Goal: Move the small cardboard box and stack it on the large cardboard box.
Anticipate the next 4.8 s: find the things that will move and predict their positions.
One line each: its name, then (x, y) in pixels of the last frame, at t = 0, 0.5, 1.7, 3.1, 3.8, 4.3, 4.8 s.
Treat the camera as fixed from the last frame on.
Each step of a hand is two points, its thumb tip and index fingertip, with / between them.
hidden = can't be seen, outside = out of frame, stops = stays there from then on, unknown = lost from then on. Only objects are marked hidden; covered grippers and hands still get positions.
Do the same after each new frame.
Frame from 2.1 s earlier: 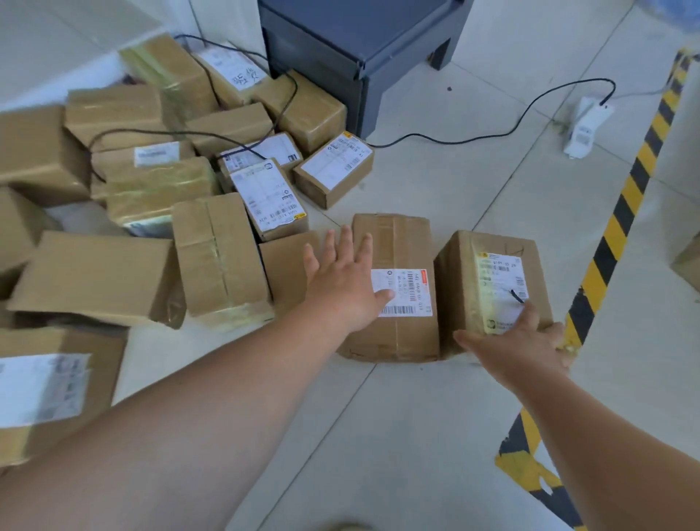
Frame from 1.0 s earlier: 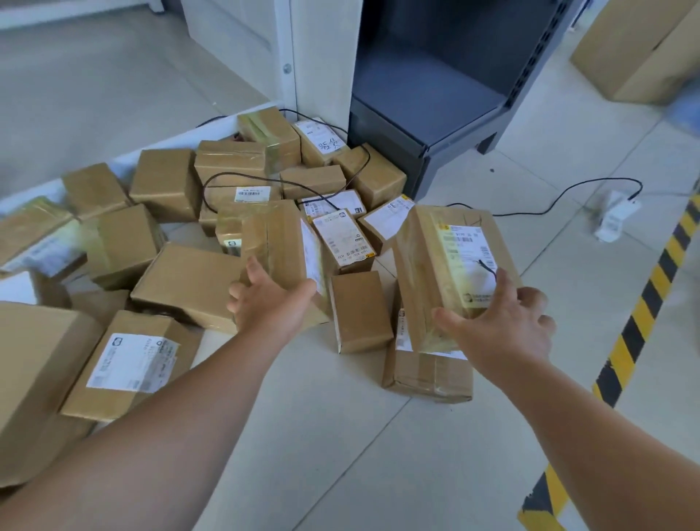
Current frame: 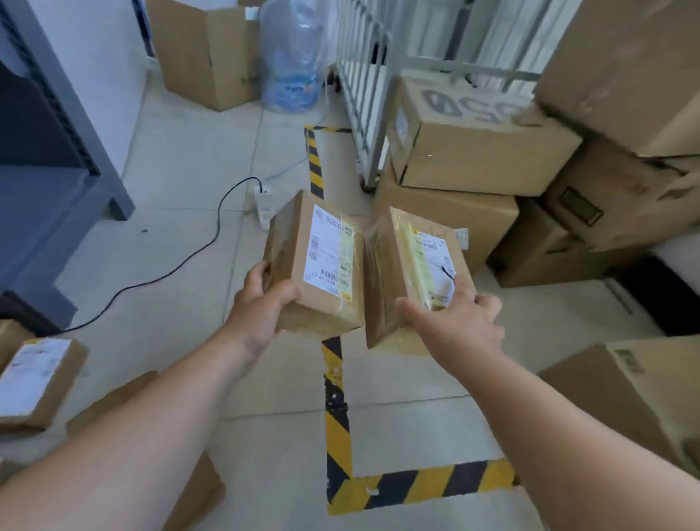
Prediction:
cardboard box with black tick on label: (416, 279) outside outside outside outside stops
cardboard box with yellow-taped label: (315, 265) (638, 216) outside outside outside stops
left hand: (297, 287)/(281, 255) (617, 223)/(579, 201) outside outside outside outside/(699, 324) outside
right hand: (402, 299)/(455, 272) outside outside outside outside outside outside

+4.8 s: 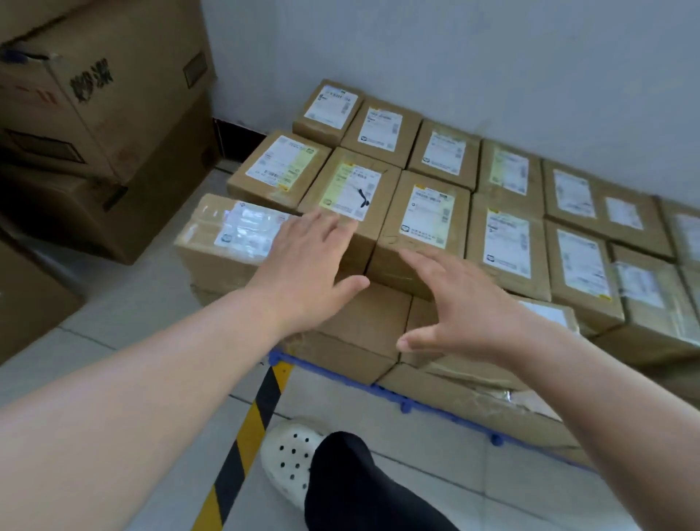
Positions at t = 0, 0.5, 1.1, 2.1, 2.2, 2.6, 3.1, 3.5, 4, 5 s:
cardboard box with glossy clear tape: (243, 243) (252, 246) (251, 244) (196, 262) (196, 262) hidden hidden hidden hidden hidden
cardboard box with blue-edged label: (509, 339) (498, 333) (377, 286) (380, 298) (380, 298) hidden hidden hidden hidden hidden
left hand: (371, 268)/(355, 206) (332, 280)/(321, 212) (278, 278)/(292, 222) (184, 311)/(141, 216) (89, 340)/(22, 243) outside unknown
right hand: (390, 343)/(397, 241) (467, 356)/(460, 271) (341, 304)/(339, 227) (223, 301)/(240, 228) (146, 319)/(145, 239) outside outside unknown

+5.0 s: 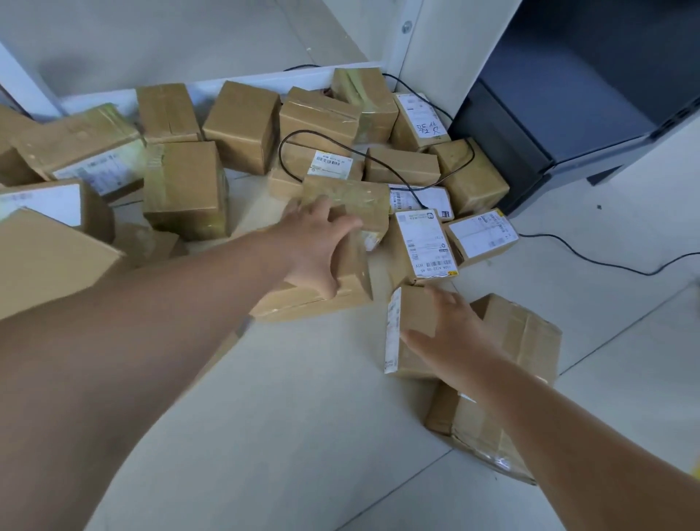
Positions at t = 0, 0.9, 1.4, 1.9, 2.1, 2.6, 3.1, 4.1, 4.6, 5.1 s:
cardboard box with handwritten numbers: (314, 279) (398, 262) (432, 258) (434, 234) (453, 234) (504, 252) (522, 267) outside outside hidden
taped cardboard box with scribbled label: (352, 206) (352, 206) (352, 206) (352, 206) (352, 206) (347, 208) (344, 216) (572, 273) outside outside
left hand: (333, 294)/(361, 219) (366, 213)/(389, 217) (390, 199)/(398, 243) (464, 220)/(450, 229) (469, 238)/(468, 241) (362, 227)/(368, 170) (340, 237)/(349, 180) (618, 277)/(536, 258) outside outside
right hand: (404, 325)/(425, 279) (455, 291)/(438, 297) (474, 279)/(478, 268) (428, 318)/(479, 247) (421, 308)/(505, 243) (484, 300)/(563, 246) (503, 310)/(583, 263) outside outside unknown

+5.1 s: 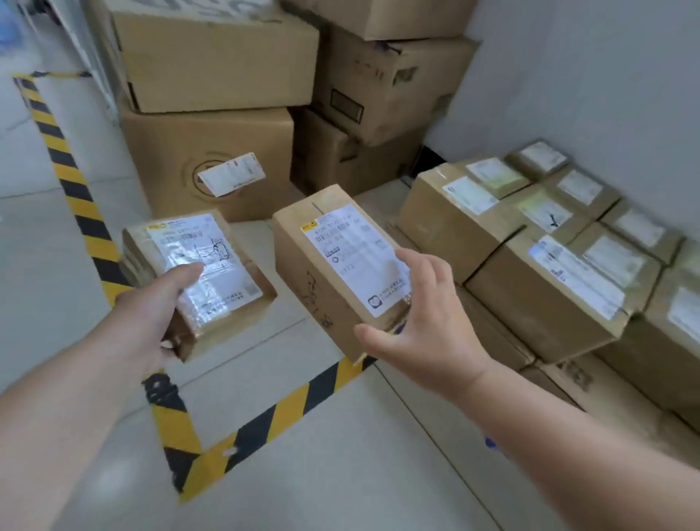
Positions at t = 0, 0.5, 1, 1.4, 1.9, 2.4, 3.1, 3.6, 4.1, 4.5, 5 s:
cardboard box with handwritten numbers: (341, 272) (579, 390) outside (654, 392) outside outside stops
taped cardboard box with scribbled label: (199, 279) (424, 324) (594, 394) (618, 441) (690, 506) outside outside stops
left hand: (205, 262)/(191, 282) (425, 306)/(393, 315) (610, 385)/(565, 389) (653, 441)/(582, 435) outside/(683, 510) outside outside outside/(574, 465) outside unknown
right hand: (353, 327)/(392, 243) outside/(683, 373) outside outside outside outside outside outside/(623, 449) outside unknown

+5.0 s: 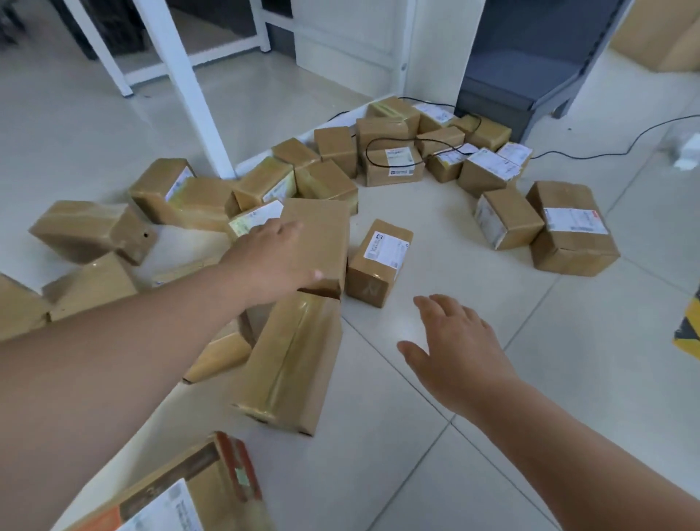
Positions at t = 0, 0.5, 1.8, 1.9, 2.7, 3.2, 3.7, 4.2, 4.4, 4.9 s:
left hand: (322, 271)/(300, 217) (407, 261)/(386, 219) unknown
right hand: (399, 335)/(414, 293) (424, 311)/(448, 279) unknown

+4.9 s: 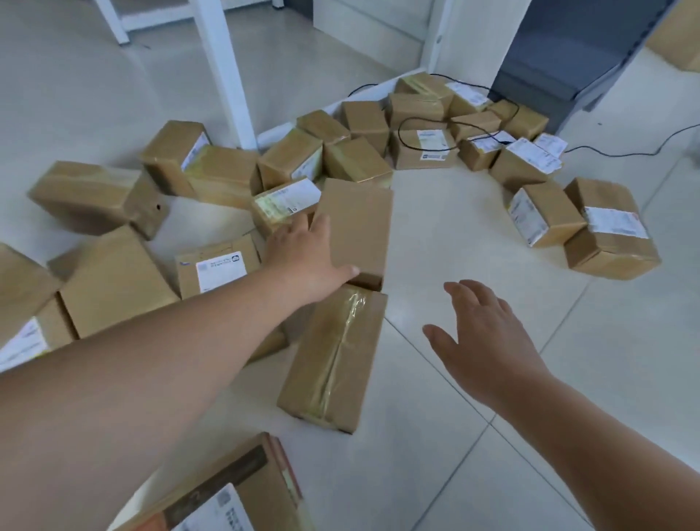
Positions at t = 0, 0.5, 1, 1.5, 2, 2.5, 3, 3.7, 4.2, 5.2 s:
plain brown cardboard box: (354, 230) (354, 230) (351, 228) (368, 229) (378, 197) (444, 214) outside hidden hidden hidden
small cardboard box with white label and yellow tape: (287, 206) (287, 206) (287, 206) (287, 206) (296, 203) (318, 175) (563, 224) hidden hidden hidden
left hand: (358, 265)/(323, 213) (275, 278)/(227, 244) (319, 230)/(306, 237) (315, 187)/(351, 215) (299, 231)/(267, 177) (320, 213)/(295, 159) (557, 262)/(530, 186) unknown
right hand: (427, 320)/(448, 274) (335, 285)/(351, 248) (336, 250)/(374, 229) (342, 214)/(391, 233) (352, 199)/(409, 190) (428, 219)/(478, 210) outside unknown

